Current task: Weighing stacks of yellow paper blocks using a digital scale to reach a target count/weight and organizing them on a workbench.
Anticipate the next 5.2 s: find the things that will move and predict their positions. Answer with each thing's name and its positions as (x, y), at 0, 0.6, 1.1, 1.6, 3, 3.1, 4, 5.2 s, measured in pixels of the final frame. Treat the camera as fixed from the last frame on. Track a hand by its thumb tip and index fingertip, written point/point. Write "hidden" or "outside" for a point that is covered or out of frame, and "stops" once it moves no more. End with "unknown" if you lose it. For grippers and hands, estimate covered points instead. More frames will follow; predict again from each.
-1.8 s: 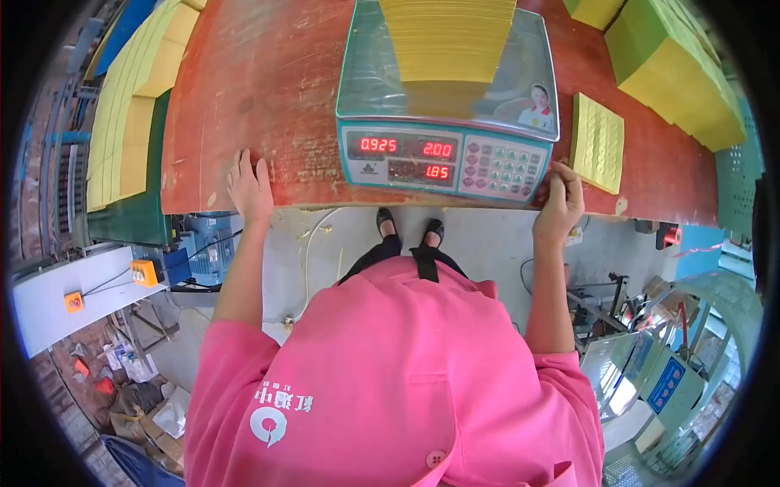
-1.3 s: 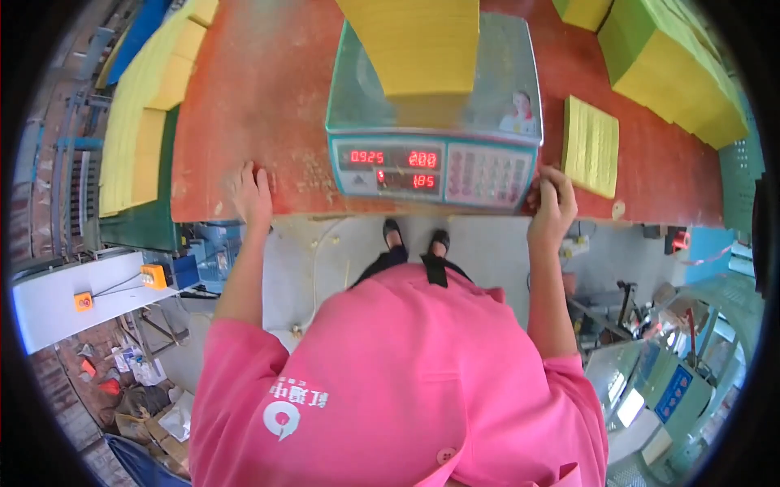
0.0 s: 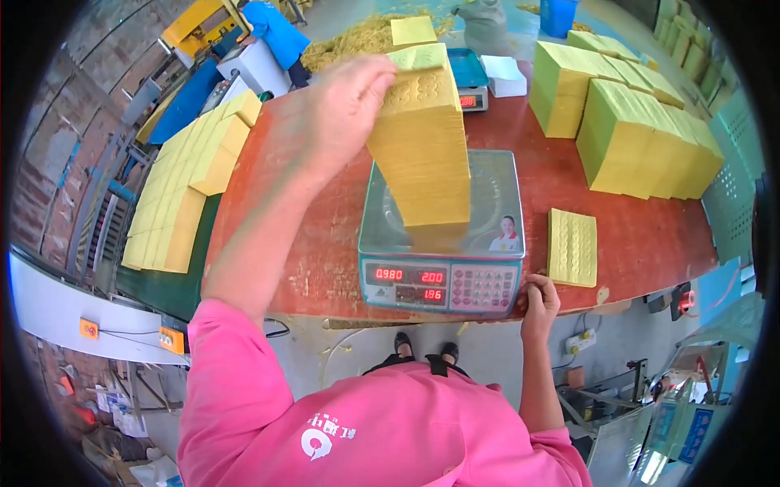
thin bunch of yellow paper sheets: (414, 60) (284, 206) (312, 269) stops
left hand: (389, 82)/(393, 75) (260, 224)/(259, 214) (297, 296)/(289, 278) (355, 189)/(330, 137) (423, 116)/(421, 93) (422, 116)/(420, 93) (276, 206)/(280, 192) (383, 66)/(397, 84)
right hand: (532, 285)/(528, 281) (534, 283)/(529, 276) (535, 283)/(530, 276) (535, 288)/(530, 282) (545, 267)/(540, 259) (545, 265)/(540, 256) (544, 317)/(540, 309) (466, 106)/(447, 113)

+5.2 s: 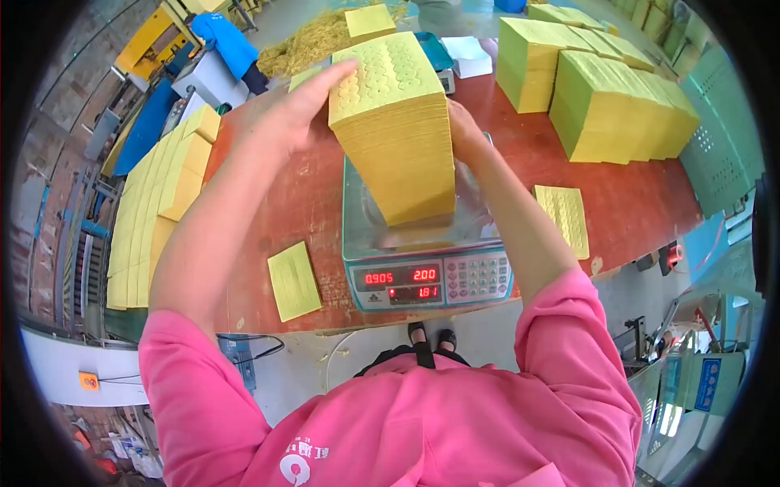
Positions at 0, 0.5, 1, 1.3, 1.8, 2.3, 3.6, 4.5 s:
tall yellow paper stack: (394, 131) (400, 161) (409, 168) (500, 100) (530, 94) (550, 101) (563, 105) (563, 105)
thin bunch of yellow paper sheets: (294, 281) (294, 281) (294, 281) (294, 281) (294, 281) (294, 281) (313, 304) (244, 189)
left hand: (345, 56)/(361, 75) (354, 114)/(376, 134) (333, 130)/(360, 138) (400, 66)/(413, 72) (494, 68)/(498, 82) (542, 76)/(535, 94) (316, 339)/(301, 326) (230, 208)/(232, 200)
right hand: (436, 90)/(416, 99) (477, 233)/(469, 224) (453, 253)/(433, 251) (550, 171)/(528, 168) (557, 143)/(538, 144) (576, 169)/(562, 171) (331, 312)/(318, 288) (322, 315)/(311, 299)

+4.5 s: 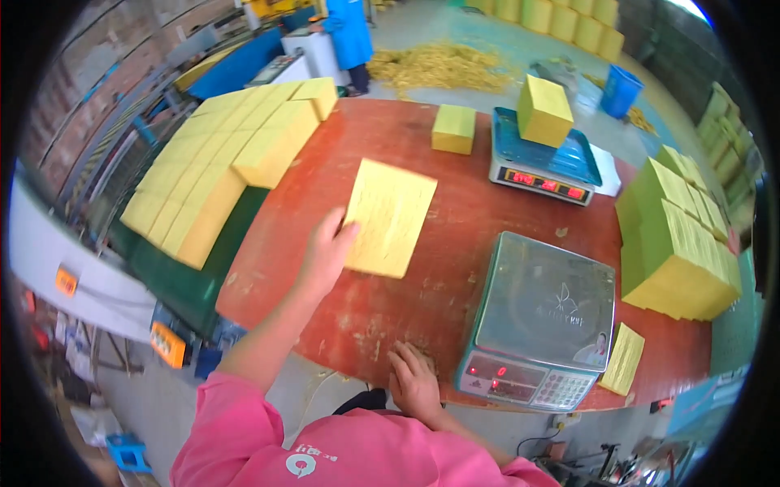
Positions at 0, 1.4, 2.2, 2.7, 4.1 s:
thin bunch of yellow paper sheets: (389, 218) (459, 120) stops
yellow paper block: (264, 158) (264, 158) (264, 158) (273, 162) (383, 351)
left hand: (357, 226)/(359, 216) (444, 118)/(445, 117) (386, 133)/(377, 118) (263, 151)/(253, 152) (369, 355)/(361, 312)
right hand: (396, 373)/(394, 355) (403, 383)/(407, 359) (415, 373)/(417, 357) (415, 367)/(417, 351) (398, 408)/(380, 391)

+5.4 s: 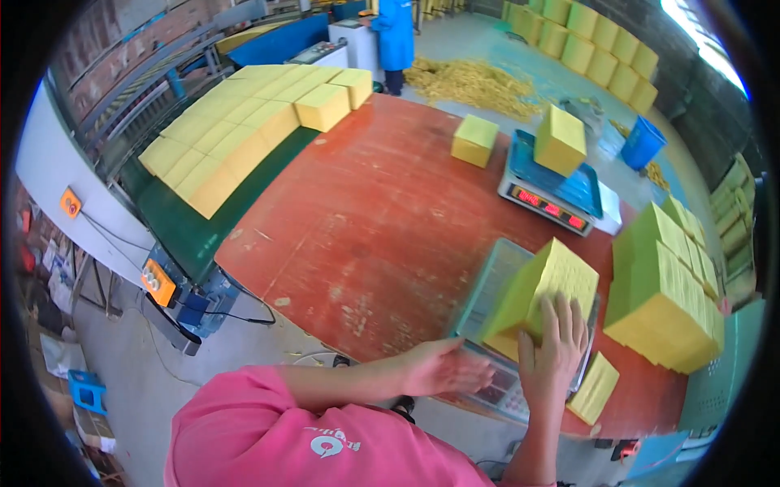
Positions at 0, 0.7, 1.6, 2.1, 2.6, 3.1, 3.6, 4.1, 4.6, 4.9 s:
yellow paper block: (542, 302) (523, 321) stops
yellow paper block: (322, 107) (325, 110) (377, 209) (367, 339) (356, 349) (344, 355) (366, 337) (581, 254) (584, 254) (574, 259)
left hand: (462, 330)/(486, 350) (312, 94)/(309, 98) (371, 189)/(373, 190) (367, 333)/(392, 310) (296, 358)/(316, 355) (328, 370)/(327, 343) (315, 339)/(344, 330) (599, 229)/(578, 226) (605, 238)/(578, 232) (591, 236)/(569, 236)
right hand: (532, 336)/(554, 301) (353, 308)/(357, 290) (360, 301)/(361, 286) (405, 336)/(420, 309) (380, 368)/(400, 336) (379, 382)/(394, 353) (428, 364)/(423, 346) (612, 280)/(601, 269) (607, 279)/(596, 274) (600, 286)/(588, 281)

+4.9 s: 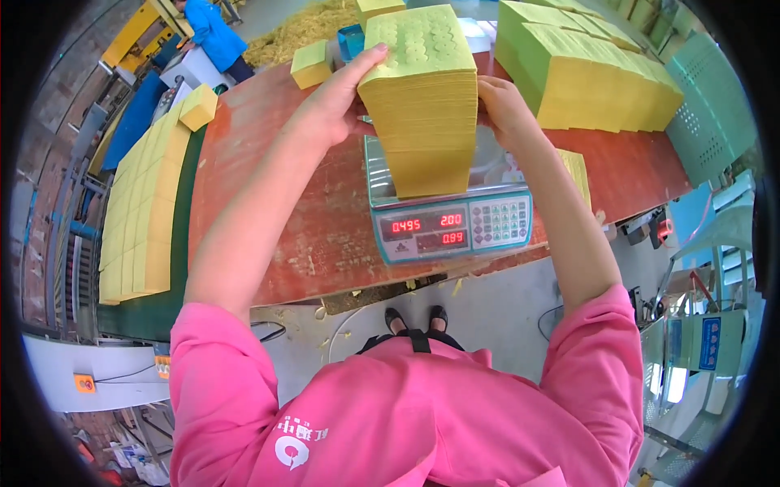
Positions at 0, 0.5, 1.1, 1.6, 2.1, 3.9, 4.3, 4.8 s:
small bundle of yellow paper sheets: hidden hidden hidden hidden hidden (316, 57) (303, 63) (317, 236)
left hand: (384, 44)/(393, 64) (357, 54)/(380, 70) (338, 110)/(345, 109) (282, 245)/(264, 232) (282, 245)/(265, 233) (320, 69)/(320, 63) (302, 73)/(299, 75) (317, 265)/(314, 253)
right hand: (467, 83)/(454, 88) (477, 88)/(466, 86) (507, 92)/(489, 90) (548, 208)/(541, 200) (547, 211)/(539, 205) (346, 285)/(343, 267) (349, 280)/(343, 265) (352, 252)/(348, 249)

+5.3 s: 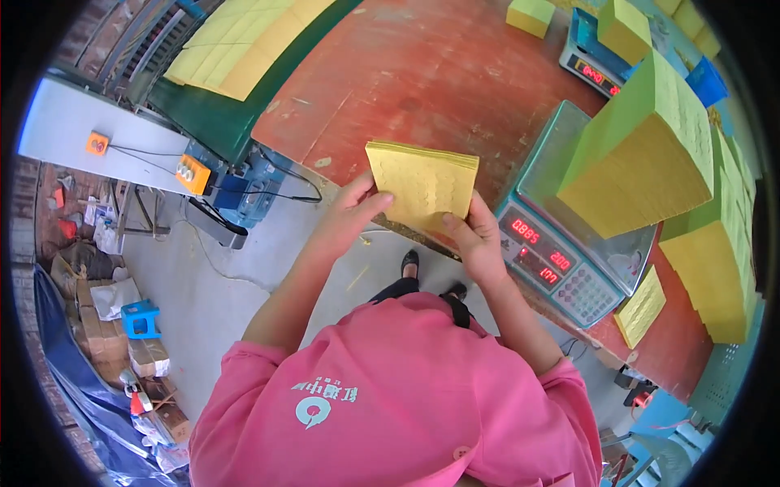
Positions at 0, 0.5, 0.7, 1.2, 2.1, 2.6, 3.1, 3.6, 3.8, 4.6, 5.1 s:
small bundle of yellow paper sheets: (423, 185) (423, 178) (423, 172) (708, 68) (694, 114) (700, 122) hidden hidden hidden (699, 115) (711, 126)
left hand: (390, 199)/(393, 174) (397, 183)/(402, 165) (394, 176)/(400, 164) (642, 12)/(636, 24) (652, 64)/(642, 75) (628, 57)/(621, 70) (387, 153)/(385, 129) (378, 156)/(377, 133) (379, 151)/(377, 128) (675, 134)/(685, 115) (684, 124)/(690, 117)
right hand: (445, 217)/(442, 194) (446, 202)/(447, 182) (447, 202)/(452, 184) (721, 121)/(721, 104) (705, 136)/(707, 129) (712, 154)/(713, 148) (607, 321)/(606, 313) (601, 321)/(601, 311) (603, 316)/(602, 308) (598, 317)/(597, 310) (604, 323)/(603, 314)

